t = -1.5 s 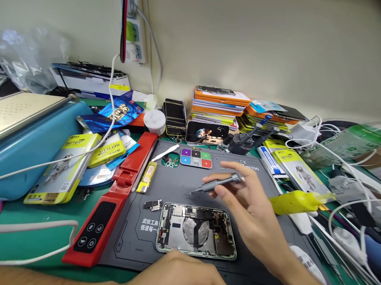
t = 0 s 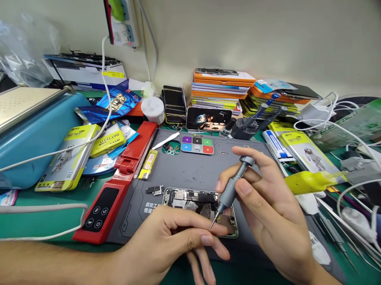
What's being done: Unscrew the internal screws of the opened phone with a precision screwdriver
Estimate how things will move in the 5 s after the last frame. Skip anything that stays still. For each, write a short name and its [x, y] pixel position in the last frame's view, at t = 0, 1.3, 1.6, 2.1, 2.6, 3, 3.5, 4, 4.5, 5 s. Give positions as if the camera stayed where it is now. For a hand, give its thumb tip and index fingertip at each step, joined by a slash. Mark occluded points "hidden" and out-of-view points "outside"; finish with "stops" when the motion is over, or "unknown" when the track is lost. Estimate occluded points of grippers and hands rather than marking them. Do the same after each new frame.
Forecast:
left hand: [224, 231]/[231, 236] [217, 224]/[232, 225] [218, 225]/[233, 226] [216, 226]/[232, 231] [218, 226]/[232, 230] [218, 224]/[234, 226] [218, 224]/[234, 228] [215, 223]/[232, 227] [215, 214]/[229, 224] [214, 215]/[229, 226]

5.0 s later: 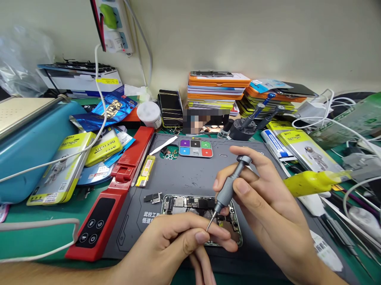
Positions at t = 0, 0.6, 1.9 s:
gray precision screwdriver: [228, 190] [245, 179] [243, 212]
left hand: [214, 225]/[232, 236] [220, 237]/[238, 249] [228, 259]/outside
right hand: [237, 172]/[231, 149] [252, 158]/[242, 138] [223, 94]/[226, 86]

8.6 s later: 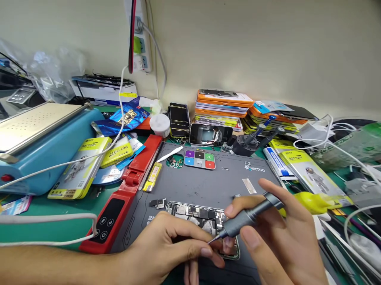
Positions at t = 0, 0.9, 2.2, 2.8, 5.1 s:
blue-gray precision screwdriver: [243, 221] [240, 215] [233, 213] [220, 192] [162, 195]
left hand: [222, 247]/[226, 261] [217, 247]/[225, 252] [221, 252]/[229, 257] outside outside
right hand: [252, 220]/[263, 182] [248, 212]/[251, 176] [246, 205]/[244, 172] [219, 197]/[230, 163] [187, 199]/[157, 174]

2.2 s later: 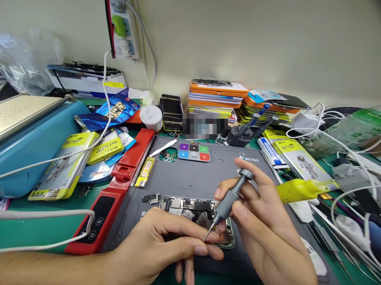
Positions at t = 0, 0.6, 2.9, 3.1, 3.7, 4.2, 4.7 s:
blue-gray precision screwdriver: [227, 203] [214, 182] [153, 189] [153, 189] [193, 177] [235, 161] [239, 166]
left hand: [215, 243]/[224, 246] outside outside outside unknown
right hand: [241, 194]/[238, 160] [212, 188]/[223, 152] [180, 192]/[146, 167] [174, 195]/[144, 168] [191, 191]/[201, 151] [228, 165]/[263, 118] [228, 172]/[271, 133]

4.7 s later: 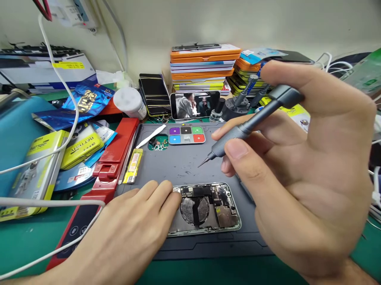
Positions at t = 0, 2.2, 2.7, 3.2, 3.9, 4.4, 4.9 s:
blue-gray precision screwdriver: [244, 130] hidden hidden hidden [259, 202] [256, 203] [253, 205]
left hand: [148, 213]/[171, 208] [200, 221]/[191, 241] [203, 219]/[201, 246] [208, 233]/[206, 233] [209, 232]/[200, 239] [214, 243]/[209, 251] [211, 251]/[206, 251]

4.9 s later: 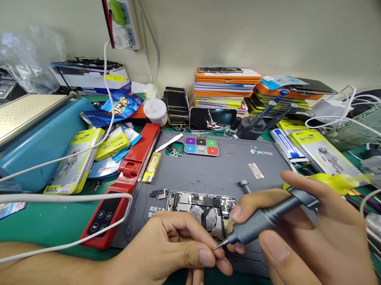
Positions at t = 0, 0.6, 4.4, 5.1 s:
blue-gray precision screwdriver: [263, 219] [252, 211] [163, 200] [163, 208]
left hand: [222, 254]/[215, 257] [226, 264]/[216, 261] outside outside
right hand: [266, 219]/[282, 174] [260, 210]/[263, 165] [191, 209]/[156, 180] [192, 218]/[149, 193]

